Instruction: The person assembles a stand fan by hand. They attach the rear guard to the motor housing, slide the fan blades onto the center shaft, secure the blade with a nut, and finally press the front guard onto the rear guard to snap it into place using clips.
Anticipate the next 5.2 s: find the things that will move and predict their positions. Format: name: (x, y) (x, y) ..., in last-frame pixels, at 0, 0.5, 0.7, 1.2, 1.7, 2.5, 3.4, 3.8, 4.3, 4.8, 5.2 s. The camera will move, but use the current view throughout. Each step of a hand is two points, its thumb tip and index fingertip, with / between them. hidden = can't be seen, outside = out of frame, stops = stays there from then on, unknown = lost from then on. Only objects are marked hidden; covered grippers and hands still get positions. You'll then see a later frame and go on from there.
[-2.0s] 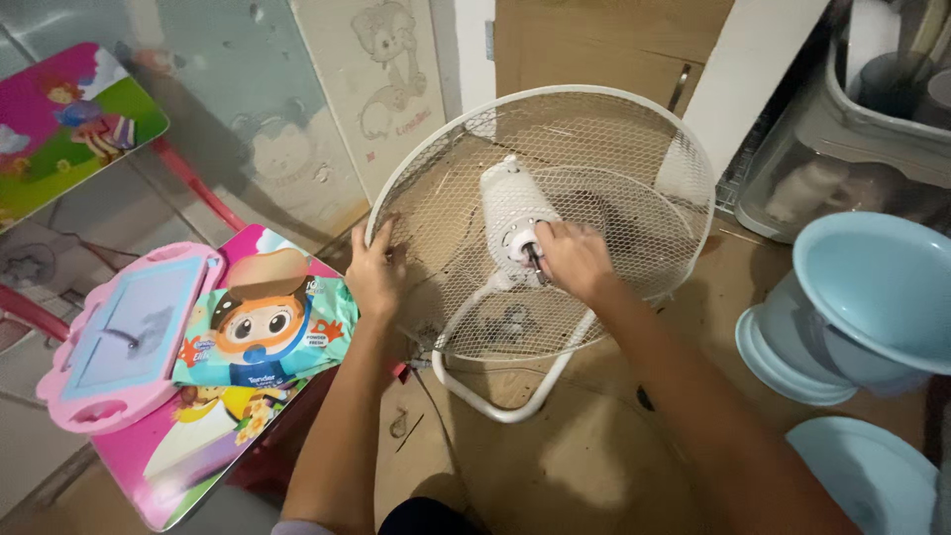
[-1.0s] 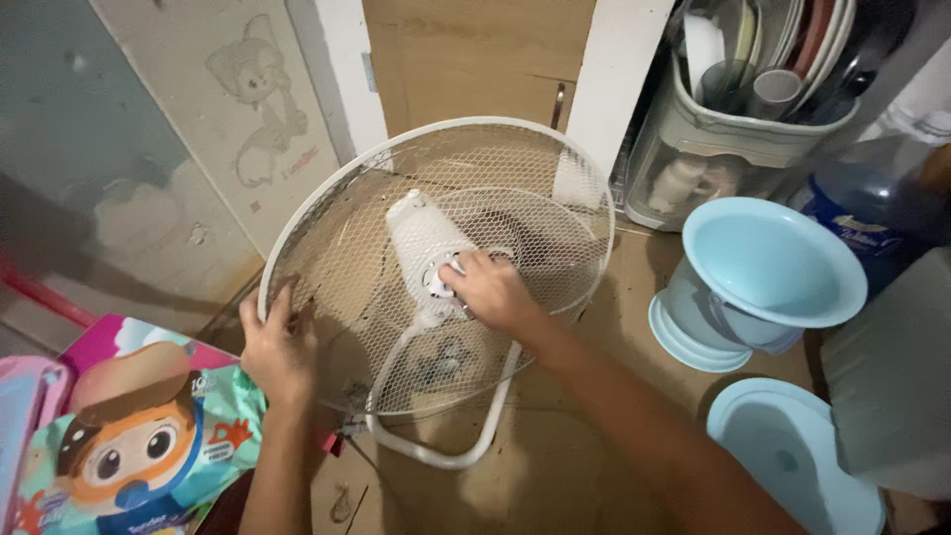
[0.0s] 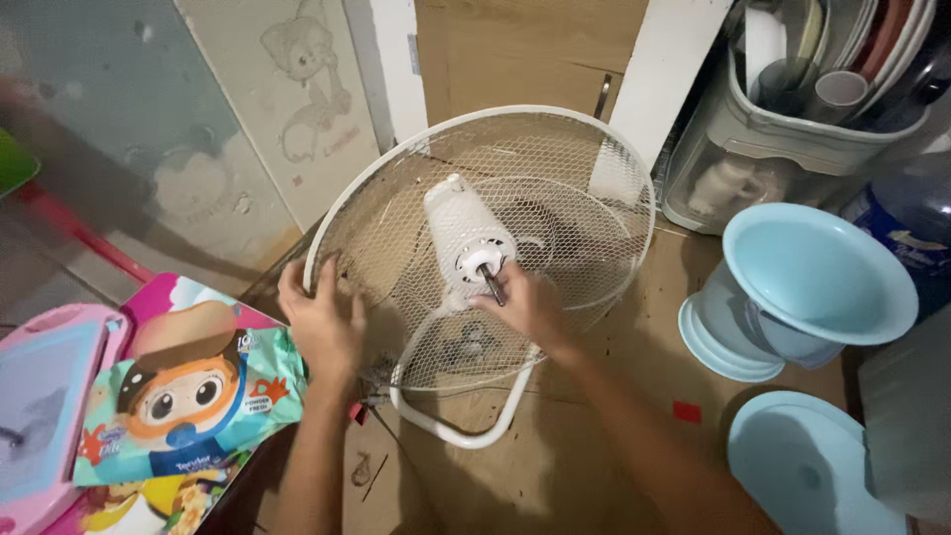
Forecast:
left hand: (353, 295)/(330, 262) (469, 303)/(455, 269) (478, 300)/(461, 260) (471, 300)/(467, 262) (476, 290)/(477, 258) (469, 309)/(459, 285) (466, 288)/(468, 266) (467, 297)/(466, 258) (472, 310)/(461, 290) stops
right hand: (475, 297)/(502, 285) (496, 259)/(499, 256) (498, 268)/(503, 251) (479, 286)/(503, 259) (481, 286)/(496, 282) (495, 273)/(484, 251) (487, 286)/(499, 255) (488, 284)/(498, 264) (500, 285)/(467, 255) (486, 273)/(473, 259) (486, 273)/(476, 258)

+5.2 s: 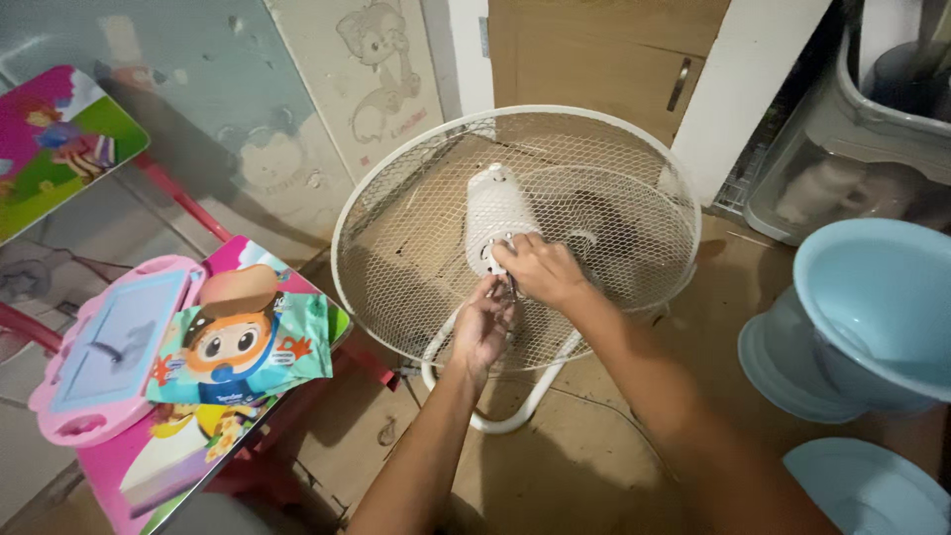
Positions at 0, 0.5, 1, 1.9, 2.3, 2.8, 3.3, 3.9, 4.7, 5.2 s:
white mesh front fan guard: (581, 244) (581, 244) (581, 244) (617, 303) (630, 323) (634, 332) stops
brown three-blade fan propeller: (594, 211) (594, 211) (594, 211) (594, 211) (594, 211) (667, 306) (698, 246) (736, 313) (545, 324) (544, 326)
left hand: (499, 304)/(499, 274) (505, 318)/(497, 280) (531, 422)/(524, 399) (571, 449)/(587, 404) (591, 459)/(598, 414) (590, 460)/(600, 414) (615, 440)/(613, 382) (731, 421)/(672, 338) (540, 353)/(528, 327) (537, 354)/(532, 329)
right hand: (515, 263)/(505, 247) (523, 280)/(515, 241) (645, 360)/(634, 340) (637, 412)/(620, 402) (626, 403)/(647, 399) (617, 379)/(636, 366) (697, 330)/(710, 320) (744, 324)/(738, 309) (588, 321)/(575, 290) (574, 339)/(558, 293)

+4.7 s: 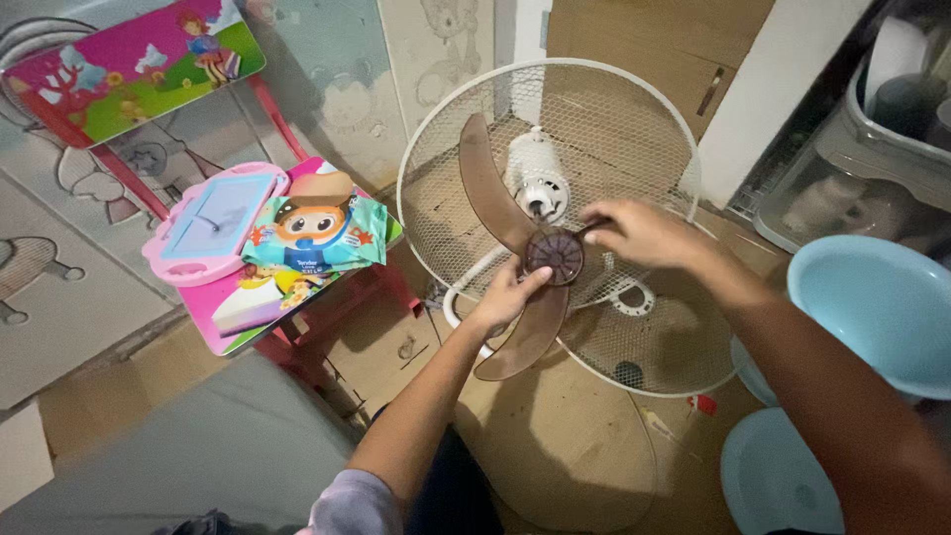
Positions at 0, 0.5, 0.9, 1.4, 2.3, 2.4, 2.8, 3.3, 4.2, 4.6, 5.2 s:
brown three-blade fan propeller: (554, 256) (552, 249) (546, 268) (560, 276) (634, 252) (634, 246) (623, 244) (571, 233) (530, 241) (529, 253) (532, 245)
left hand: (546, 270)/(540, 255) (544, 270)/(543, 256) (550, 302)/(532, 267) (471, 239)/(466, 229) (538, 224)/(540, 234) (533, 226)/(538, 235) (535, 232)/(538, 241) (529, 285)/(531, 268) (529, 272)/(526, 258) (522, 288)/(520, 260) (530, 231)/(534, 230)
right hand: (588, 238)/(582, 217) (575, 246)/(569, 213) (549, 301)/(554, 275) (572, 297)/(583, 275) (643, 273)/(647, 234) (644, 268)/(649, 230) (635, 268)/(632, 232) (582, 251)/(586, 228) (547, 266)/(553, 247) (538, 276)/(550, 253) (537, 266)/(547, 243)

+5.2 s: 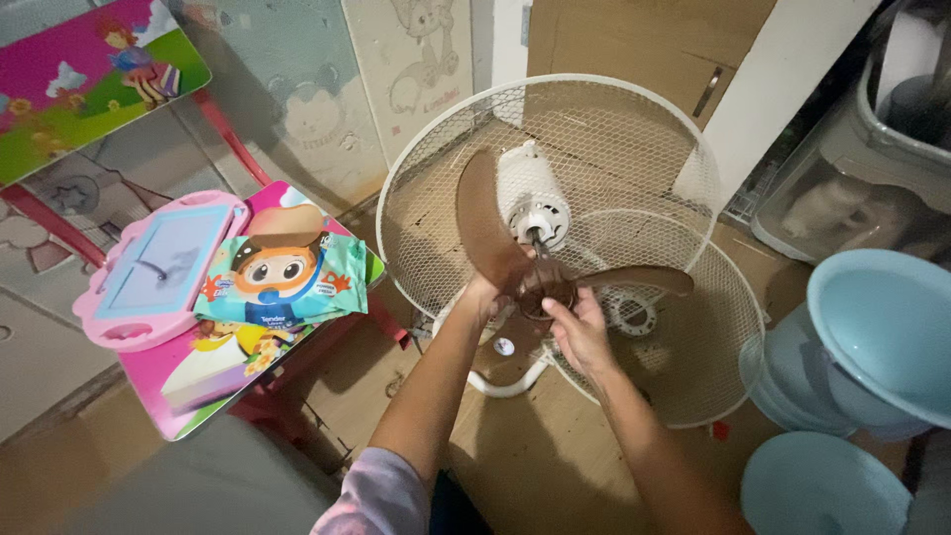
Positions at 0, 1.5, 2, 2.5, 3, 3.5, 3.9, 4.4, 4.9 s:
brown three-blade fan propeller: (545, 290) (543, 261) (537, 254) (537, 251) (537, 255) (536, 252) (534, 250) (534, 246) (545, 254)
left hand: (532, 258)/(536, 255) (497, 262)/(503, 244) (531, 279)/(522, 262) (466, 117)/(467, 80) (459, 119)/(476, 96) (456, 116)/(473, 98) (453, 116)/(473, 90) (449, 123)/(471, 95) (421, 140)/(425, 90)
right hand: (546, 304)/(555, 275) (544, 274)/(553, 256) (543, 270)/(551, 255) (537, 266)/(550, 252) (541, 268)/(571, 253) (510, 284)/(550, 239) (514, 278)/(547, 236) (513, 274)/(543, 229) (616, 303)/(636, 287)

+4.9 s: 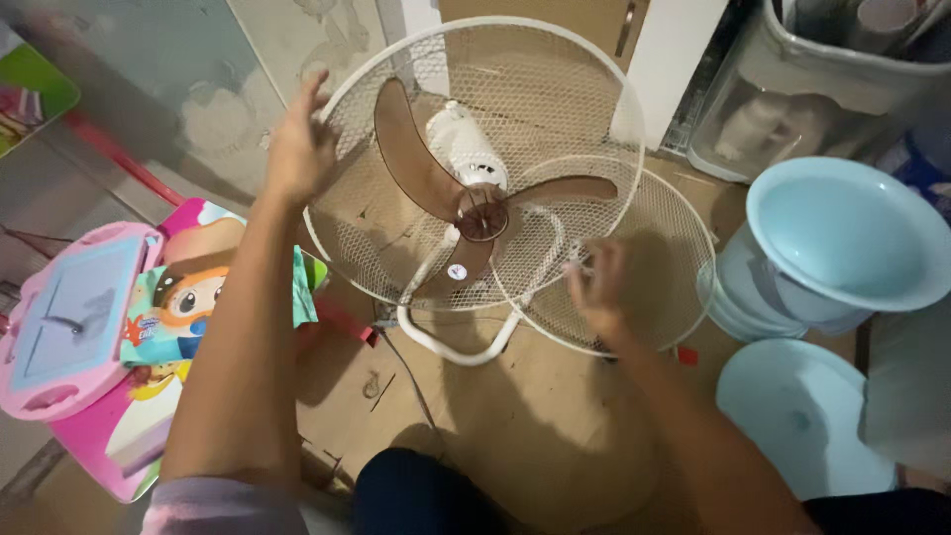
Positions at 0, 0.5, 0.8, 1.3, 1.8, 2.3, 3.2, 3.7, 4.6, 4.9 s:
white mesh rear fan guard: (474, 163) (476, 172) (473, 170) (473, 170) (473, 170) (482, 184) (488, 212) (498, 207) stops
brown three-blade fan propeller: (480, 214) (480, 214) (480, 214) (480, 214) (480, 214) (480, 214) (480, 214) (480, 214) (505, 248) (506, 245)
black round blade nut: (603, 349) (603, 349) (603, 349) (600, 349) (569, 318) (506, 256) (515, 288) (518, 283) (523, 282) (528, 280)
left hand: (333, 129)/(325, 72) (331, 164)/(336, 114) (338, 187)/(324, 146) (511, 360)/(536, 328) (396, 227)/(374, 205) (324, 211)/(322, 180) (367, 161)/(348, 104) (357, 167)/(368, 116) (401, 184)/(341, 148) (401, 205)/(366, 189)
right hand: (569, 263)/(585, 243) (567, 372)/(570, 377) (564, 364)/(570, 363) (610, 363)/(592, 343) (558, 316)/(550, 308) (509, 260)/(520, 235) (508, 268)/(523, 245) (507, 273)/(518, 249) (511, 281)/(514, 254) (506, 276)/(537, 246)

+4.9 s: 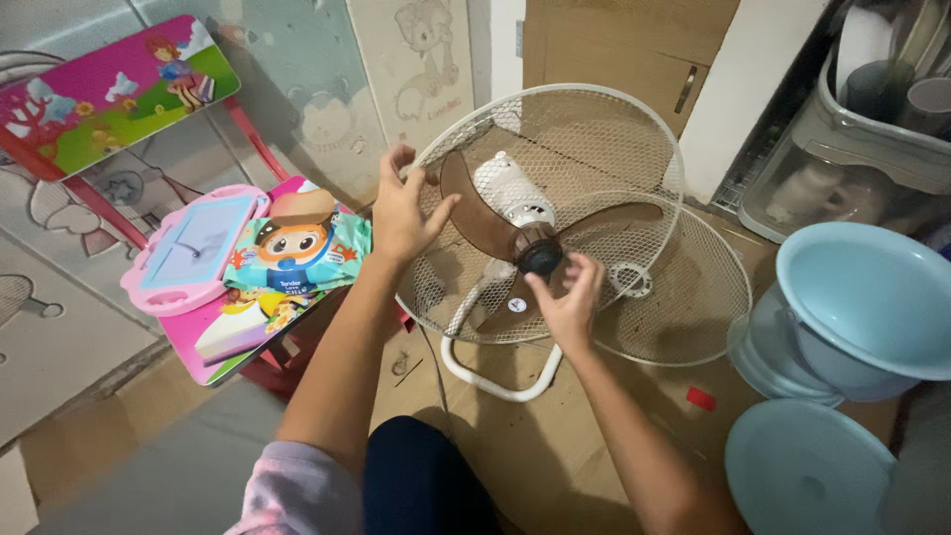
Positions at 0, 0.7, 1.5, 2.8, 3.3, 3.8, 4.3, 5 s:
left hand: (456, 198)/(431, 181) (456, 199)/(437, 188) (458, 198)/(437, 187) (453, 202)/(439, 168) (452, 200)/(438, 169) (465, 242)/(440, 224) (463, 228)/(458, 219) (466, 222)/(461, 214)
right hand: (533, 276)/(564, 255) (540, 270)/(566, 256) (547, 261)/(552, 271) (541, 264)/(556, 266) (543, 262)/(560, 264) (533, 268)/(554, 251) (547, 257)/(552, 266) (534, 262)/(556, 262)

